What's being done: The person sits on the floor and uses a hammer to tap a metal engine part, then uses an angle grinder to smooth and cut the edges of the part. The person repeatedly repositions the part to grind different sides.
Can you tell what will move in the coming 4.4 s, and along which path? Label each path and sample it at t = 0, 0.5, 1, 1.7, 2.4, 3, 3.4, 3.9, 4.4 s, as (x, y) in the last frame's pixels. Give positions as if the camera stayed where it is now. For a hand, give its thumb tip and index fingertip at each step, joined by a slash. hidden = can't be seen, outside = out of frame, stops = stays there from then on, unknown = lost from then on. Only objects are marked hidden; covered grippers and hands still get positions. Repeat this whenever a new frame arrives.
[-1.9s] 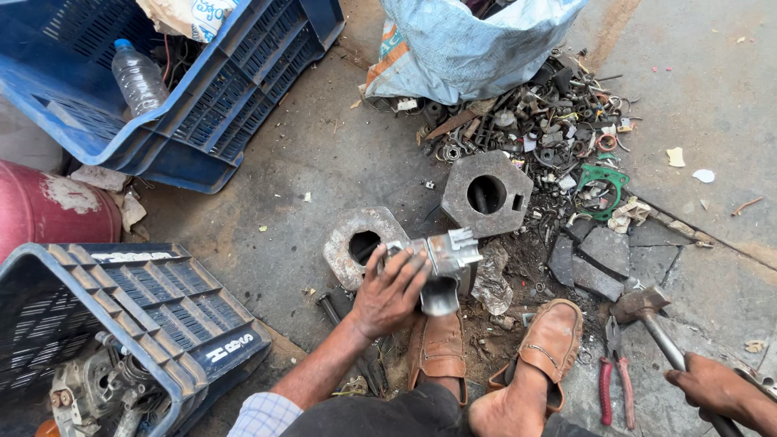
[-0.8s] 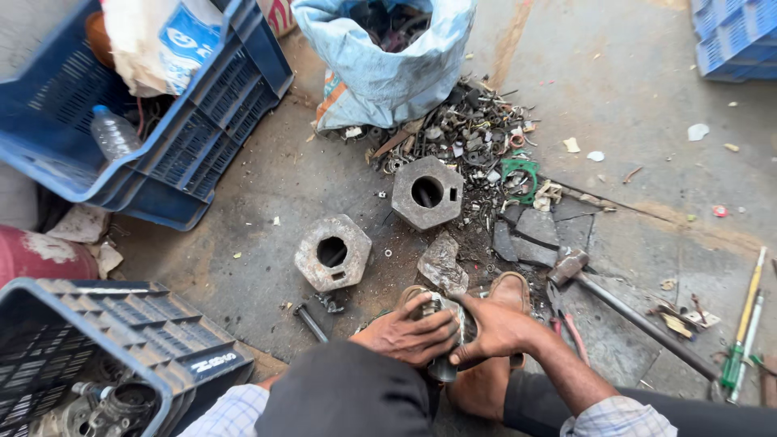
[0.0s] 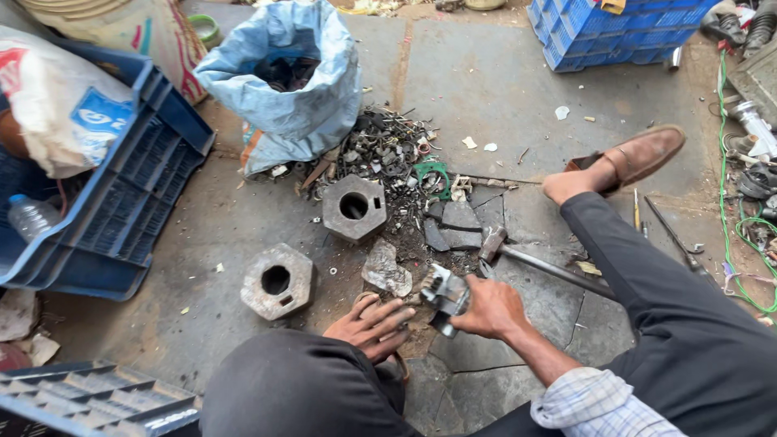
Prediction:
finned metal engine cylinder block: (446, 295) (448, 228) (440, 208) (448, 212) (443, 186) (434, 185) stops
left hand: (389, 352)/(408, 330) (414, 251)/(413, 211) (429, 223)/(424, 178) (430, 228)/(433, 187) (434, 170)/(433, 148) (422, 225)/(432, 201) (427, 296)/(438, 278) (420, 292)/(425, 267) (417, 286)/(415, 256)
right hand: (452, 319)/(473, 293) (457, 246)/(469, 215) (458, 221)/(453, 180) (507, 323)/(504, 300) (501, 302)/(505, 288) (505, 314)/(519, 320) (501, 307)/(512, 309) (503, 304)/(512, 304) (505, 303)/(514, 303)

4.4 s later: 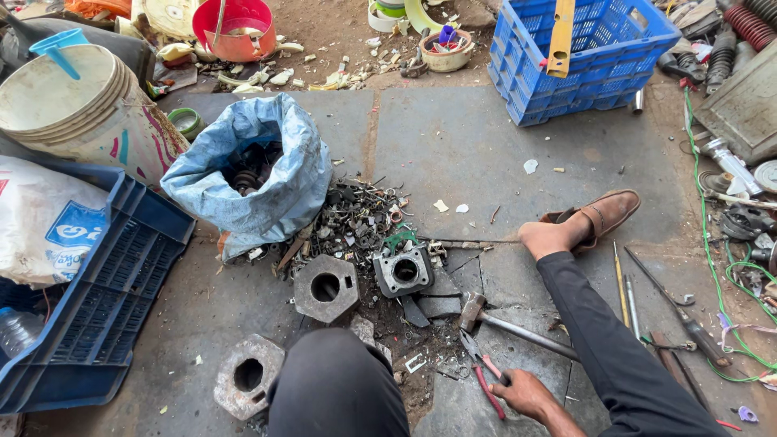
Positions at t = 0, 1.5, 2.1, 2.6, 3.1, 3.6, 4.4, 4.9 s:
finned metal engine cylinder block: (403, 271) (416, 262) (417, 242) (395, 276) (448, 318) outside (441, 280) (425, 256)
left hand: (388, 388)/(385, 352) (416, 302)/(408, 246) (422, 255)/(385, 209) (380, 243)/(391, 220) (375, 244)/(431, 254) (372, 267)/(444, 277) (399, 265)/(395, 231) (344, 251)/(340, 225)
right hand: (490, 389)/(503, 386) (486, 389)/(500, 392) (476, 377)/(485, 369) (466, 363)/(476, 348) (534, 292)/(519, 277) (435, 368)/(465, 330) (456, 300)/(475, 285) (426, 304)/(443, 266)

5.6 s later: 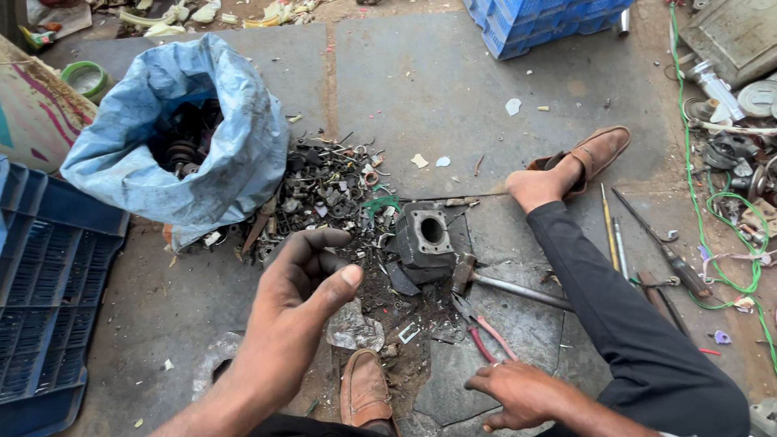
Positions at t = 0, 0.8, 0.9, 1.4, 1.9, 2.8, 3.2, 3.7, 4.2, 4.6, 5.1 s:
finned metal engine cylinder block: (424, 242) (431, 241) (430, 241) (430, 230) (444, 227) (445, 216) (441, 225) (442, 223) (445, 219) (442, 232) (448, 231)
hammer with steel handle: (504, 285) (504, 285) (504, 285) (504, 285) (504, 285) (533, 268) (726, 181) (552, 203) (691, 200) (529, 207) (602, 259)
left hand: (361, 273)/(353, 242) (435, 251)/(395, 255) (439, 252)/(405, 253) (436, 248)/(400, 232) (442, 258)/(418, 218) (439, 252)/(416, 216) (426, 254)/(415, 218) (423, 248)/(411, 217) (432, 256)/(413, 224) (432, 262)/(412, 233) (430, 267)/(417, 238)
right hand: (489, 427)/(470, 381) (475, 373)/(471, 336) (475, 372)/(471, 335) (474, 370)/(475, 334) (482, 344)/(491, 320) (524, 314)/(534, 308) (522, 200)/(531, 197) (541, 241)/(540, 255) (523, 237)/(535, 252) (541, 247)/(543, 261) (503, 257)/(517, 244)

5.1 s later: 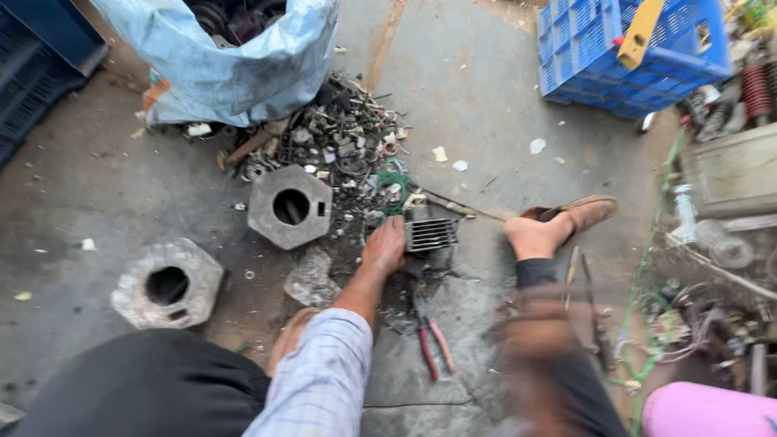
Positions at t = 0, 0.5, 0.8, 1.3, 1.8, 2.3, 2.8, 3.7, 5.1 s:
finned metal engine cylinder block: (430, 235) (421, 245) (425, 237) (428, 243) (439, 242) (454, 335) (487, 347) (402, 330) hidden
hammer with steel handle: (559, 310) (490, 311) (481, 324) (475, 320) (475, 330) (483, 333) stops
left hand: (399, 264)/(398, 231) (394, 264)/(392, 232) (403, 260)/(394, 224) (397, 264)/(399, 226) (422, 264)/(422, 223) (511, 322)/(476, 289) (495, 357)/(461, 314) (395, 345)/(372, 293) unknown
right hand: (471, 278)/(485, 271) (482, 342)/(481, 359) (461, 345)/(472, 355) (466, 341)/(479, 337) (465, 322)/(475, 313) (495, 311)/(471, 297) (518, 320)/(506, 309) (418, 325)/(419, 325) outside

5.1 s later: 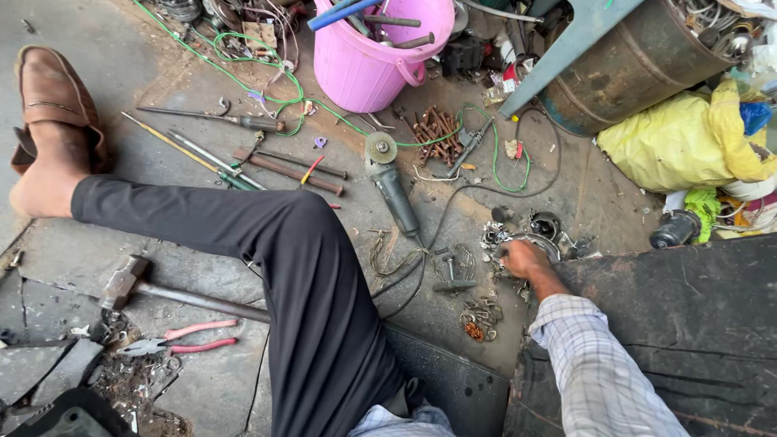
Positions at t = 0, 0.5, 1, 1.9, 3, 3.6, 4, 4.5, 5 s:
finned metal engine cylinder block: hidden hidden outside (59, 427) outside outside outside outside outside
right hand: (500, 261)/(498, 255) (497, 207)/(504, 204) (128, 372)/(108, 328) (122, 435)/(63, 381) (96, 429)/(21, 404) outside/(47, 403) outside/(47, 404) (110, 433)/(38, 403) outside/(133, 415)

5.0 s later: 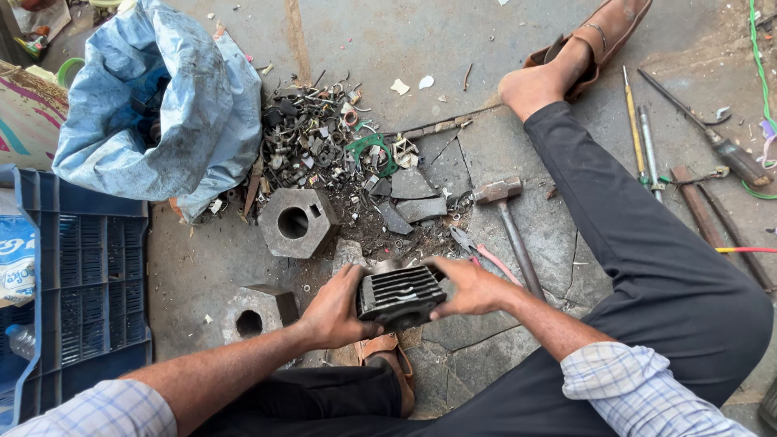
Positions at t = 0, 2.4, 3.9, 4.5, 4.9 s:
finned metal engine cylinder block: (401, 294) (421, 195) (423, 154) (425, 155) (427, 160)
hammer with steel handle: (512, 232) (512, 232) (530, 203) (545, 204) (545, 205)
left hand: (378, 330)/(365, 278) (292, 228)/(281, 201) (403, 199)/(405, 149) (419, 196)/(405, 152) (422, 201)/(405, 157)

